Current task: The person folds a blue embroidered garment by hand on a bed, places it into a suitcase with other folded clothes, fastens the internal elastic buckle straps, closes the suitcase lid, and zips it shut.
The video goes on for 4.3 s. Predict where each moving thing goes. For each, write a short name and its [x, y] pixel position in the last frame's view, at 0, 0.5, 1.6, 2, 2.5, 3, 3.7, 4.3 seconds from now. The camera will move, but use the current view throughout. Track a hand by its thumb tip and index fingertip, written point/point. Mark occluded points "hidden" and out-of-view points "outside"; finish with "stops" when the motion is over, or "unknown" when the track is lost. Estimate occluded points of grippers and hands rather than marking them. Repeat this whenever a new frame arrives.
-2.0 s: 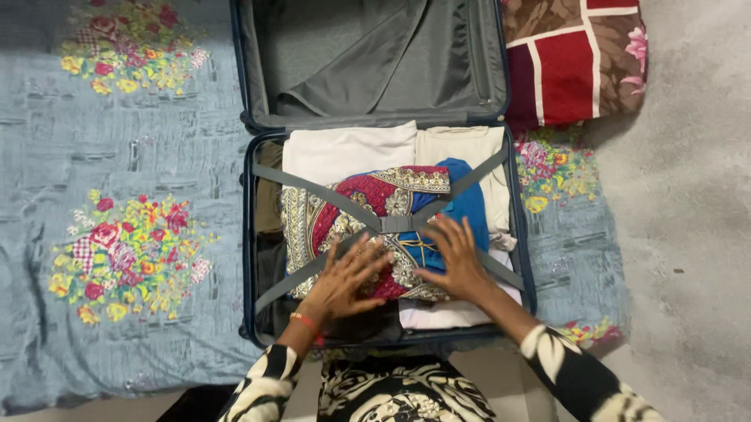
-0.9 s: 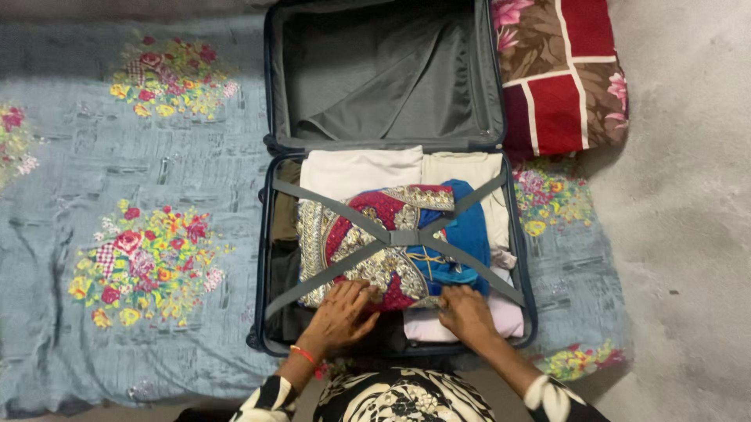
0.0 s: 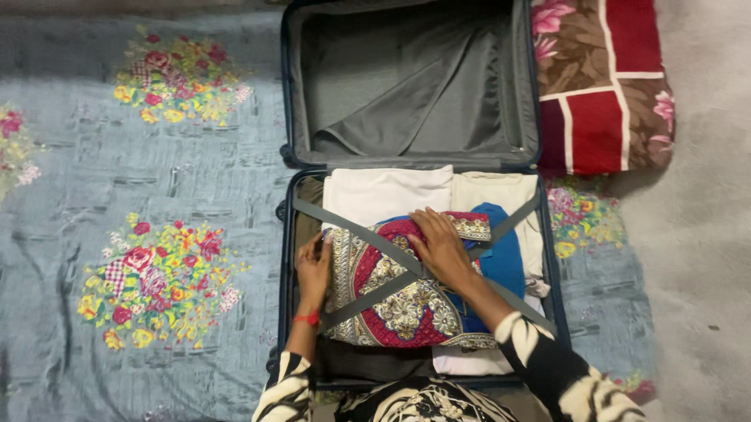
blue and red embroidered garment: [420, 277] [409, 283] [421, 269] [408, 273] [398, 282] [401, 283] [399, 260] [419, 260]
left hand: [328, 241]/[321, 233] [331, 240]/[321, 236] [326, 227]/[341, 205] [408, 243]/[424, 225] [452, 257]/[456, 242] [437, 266]/[442, 250] [442, 325]/[448, 311] [437, 294]/[432, 256]
right hand: [410, 235]/[412, 216] [340, 225]/[347, 226] [469, 210]/[468, 202] [485, 235]/[483, 226] [476, 254]/[477, 245] [484, 264]/[486, 255] [475, 311]/[481, 297] [466, 291]/[475, 276]

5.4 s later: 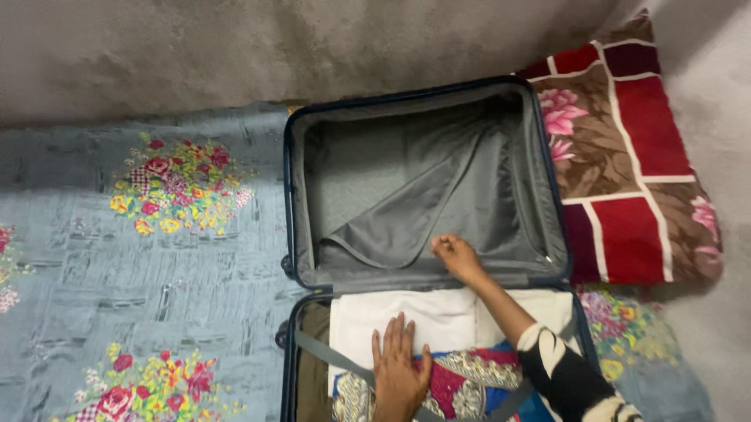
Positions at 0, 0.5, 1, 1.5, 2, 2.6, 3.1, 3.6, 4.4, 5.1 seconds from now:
blue hard-shell suitcase: [428, 281] [428, 281] [428, 281] [393, 198] [390, 184] [384, 213] [397, 281] [412, 296] [457, 331] [452, 321]
left hand: [425, 347]/[409, 322] [407, 325]/[396, 308] [357, 152]/[363, 153] [356, 107]/[355, 110] [353, 95]/[355, 91] [344, 74]/[348, 72] [346, 120]/[349, 118] [363, 112]/[372, 97] [330, 287]/[341, 287] [333, 400]/[346, 381]
right hand: [435, 244]/[434, 246] [406, 153]/[402, 156] [405, 128]/[402, 127] [410, 103]/[408, 103] [412, 86]/[407, 88] [438, 70]/[430, 73] [476, 125]/[474, 129] [486, 118]/[478, 127] [572, 277]/[566, 281] [555, 354]/[544, 353]

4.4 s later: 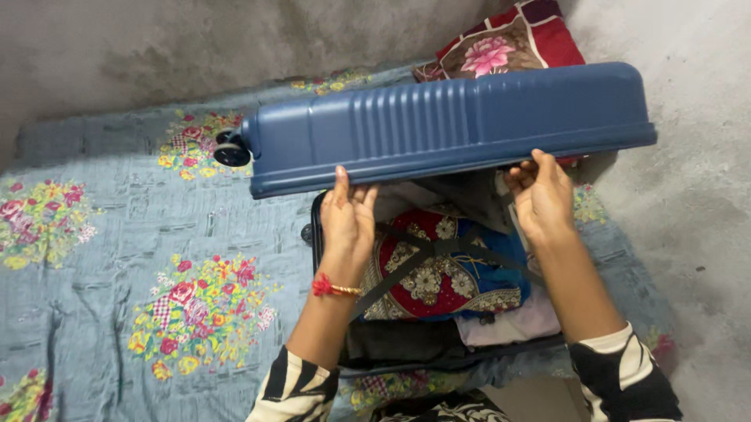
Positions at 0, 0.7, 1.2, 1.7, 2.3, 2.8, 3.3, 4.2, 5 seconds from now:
blue hard-shell suitcase: [440, 193] [451, 218] [427, 231] [424, 241] [387, 268] stops
left hand: [338, 173]/[347, 176] [349, 278]/[360, 267] [340, 323]/[351, 311] [341, 348]/[357, 332] [438, 345]/[391, 318] [438, 343]/[426, 296] [441, 296]/[439, 262] [465, 288]/[453, 259] [484, 262]/[469, 235]
right hand: [539, 153]/[535, 158] [543, 240]/[533, 242] [501, 293]/[496, 300] [484, 323]/[478, 324] [485, 326]/[496, 306] [460, 348]/[465, 291] [450, 299]/[471, 274] [483, 279]/[496, 267] [479, 310]/[479, 302]

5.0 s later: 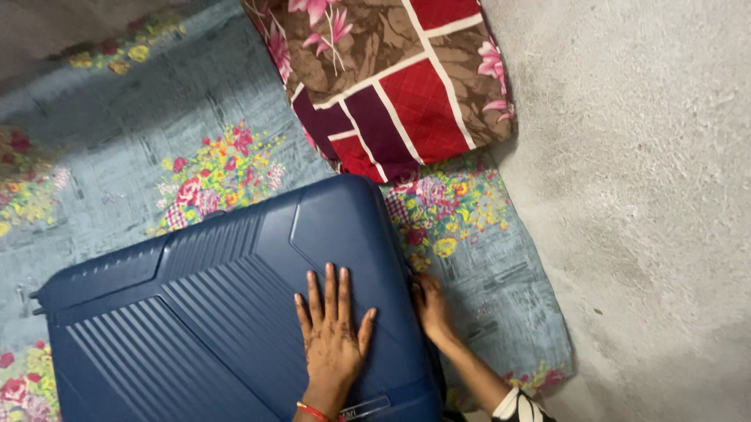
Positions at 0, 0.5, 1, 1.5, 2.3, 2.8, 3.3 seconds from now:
left hand: [372, 309]/[341, 269] [377, 307]/[344, 268] [332, 214]/[307, 191] [314, 192]/[303, 205] [324, 195]/[320, 198] [323, 199]/[320, 201] [325, 200]/[320, 204]
right hand: [416, 284]/[417, 269] [370, 162]/[358, 174] [350, 173]/[343, 181] [350, 200]/[342, 204] [337, 202]/[326, 198] [337, 205]/[331, 202] [339, 209]/[333, 206]

